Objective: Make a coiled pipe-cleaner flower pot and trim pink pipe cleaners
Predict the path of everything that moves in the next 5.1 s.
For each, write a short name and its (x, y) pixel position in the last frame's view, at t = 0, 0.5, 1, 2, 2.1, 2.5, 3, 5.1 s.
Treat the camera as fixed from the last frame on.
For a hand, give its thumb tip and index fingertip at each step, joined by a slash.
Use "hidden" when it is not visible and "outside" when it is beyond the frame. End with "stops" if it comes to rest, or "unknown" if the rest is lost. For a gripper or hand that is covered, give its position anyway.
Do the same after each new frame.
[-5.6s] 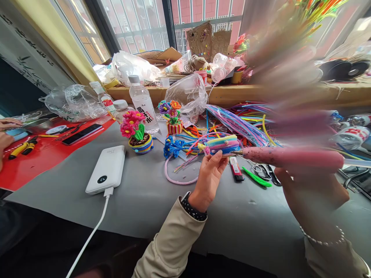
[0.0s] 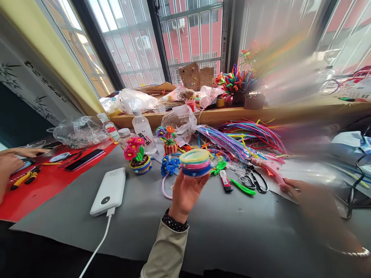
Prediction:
coiled multicolour pipe-cleaner pot: (195, 163) (221, 181) (229, 183) (222, 192) (221, 193) (221, 192) stops
pink hot glue pen: (276, 177) (272, 173) (270, 171) (267, 167) stops
red lighter with white label: (225, 181) (225, 181) (225, 181) (225, 181) (225, 181) (225, 181) hidden (247, 184)
green thread snips: (243, 188) (243, 188) (243, 188) (243, 188) (243, 188) (243, 188) (243, 188) (261, 196)
left hand: (183, 168)/(198, 159) (207, 190)/(212, 170) (217, 195)/(217, 175) (196, 192)/(196, 186) (195, 193)/(196, 190) (186, 190)/(187, 190) (185, 190)/(185, 192) unknown
right hand: (284, 183)/(281, 185) (274, 177)/(289, 189) unknown

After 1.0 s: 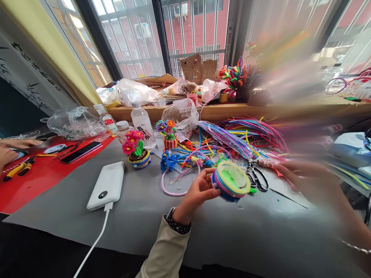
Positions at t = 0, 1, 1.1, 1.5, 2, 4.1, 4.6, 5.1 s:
coiled multicolour pipe-cleaner pot: (231, 181) (222, 190) (221, 191) (221, 189) stops
red lighter with white label: (225, 176) (225, 176) (225, 176) (225, 176) hidden (247, 182) stops
green thread snips: (252, 190) (252, 190) (252, 190) (252, 190) (252, 190) (262, 194) stops
left hand: (219, 193)/(219, 172) (196, 188)/(196, 183) (194, 190)/(196, 187) (186, 186)/(187, 186) (185, 186)/(185, 188) unknown

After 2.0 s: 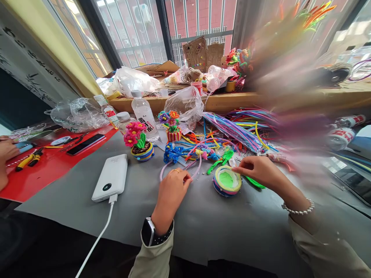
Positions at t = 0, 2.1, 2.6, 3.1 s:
green thread snips: (254, 182) (272, 190) stops
right hand: (234, 168)/(244, 174) (249, 163)/(248, 166) (249, 163)/(248, 165) (251, 157)/(247, 154)

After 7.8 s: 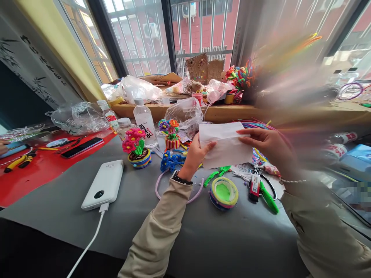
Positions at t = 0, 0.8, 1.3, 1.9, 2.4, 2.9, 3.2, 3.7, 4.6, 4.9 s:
left hand: (216, 142)/(209, 130) (213, 142)/(209, 141) (211, 141)/(211, 141) (208, 139)/(209, 138) (203, 140)/(207, 137) (205, 137)/(206, 138) (207, 139)/(204, 134) (208, 140)/(204, 134) (214, 147)/(214, 143) (203, 147)/(213, 144)
right hand: (240, 139)/(237, 132) (248, 135)/(246, 138) (238, 139)/(234, 140) (242, 140)/(239, 138) (244, 138)/(241, 138) (245, 134)/(239, 137) (241, 138)/(239, 132) (241, 141)/(240, 130) (240, 144)/(237, 140) (244, 143)/(245, 146)

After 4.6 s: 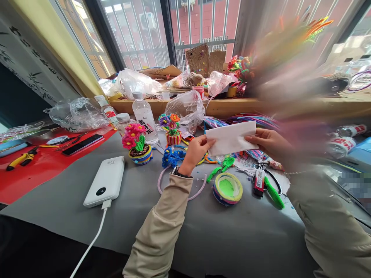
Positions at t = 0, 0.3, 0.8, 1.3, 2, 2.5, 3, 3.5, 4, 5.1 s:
white tissue paper: (231, 138) (232, 140) (233, 140) (233, 140) (232, 140) (231, 140) (231, 146) (227, 146) (230, 145) (227, 146)
left hand: (216, 141)/(216, 138) (205, 142)/(216, 138) (206, 142)/(219, 140) (215, 141)/(214, 128) (217, 141)/(218, 138) (214, 141)/(218, 140) (222, 144)/(222, 139) (221, 145)/(223, 145) (221, 141)/(219, 141) (224, 144)/(226, 143)
right hand: (244, 137)/(240, 134) (249, 136)/(249, 139) (255, 130)/(246, 137) (246, 138)/(243, 131) (251, 138)/(247, 137) (254, 140)/(249, 142) (238, 148)/(232, 142) (231, 150)/(235, 155) (242, 149)/(233, 145) (229, 148)/(230, 155)

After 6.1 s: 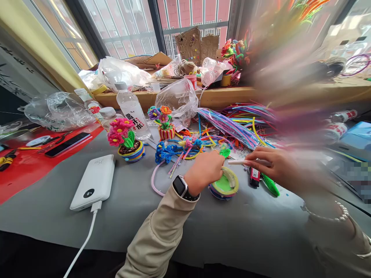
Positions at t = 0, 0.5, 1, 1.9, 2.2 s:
coiled multicolour pipe-cleaner pot: (224, 184) (229, 176) (225, 179) (228, 179) (228, 179)
white tissue paper: (235, 162) (245, 150) (242, 155) (233, 170) (232, 168)
left hand: (221, 171)/(220, 169) (218, 167)/(220, 162) (223, 168)/(220, 165) (221, 166)/(218, 167) (217, 163)/(217, 167)
right hand: (246, 163)/(244, 163) (253, 152)/(253, 155) (249, 157)/(248, 157) (242, 169)/(241, 172) (242, 169)/(242, 171)

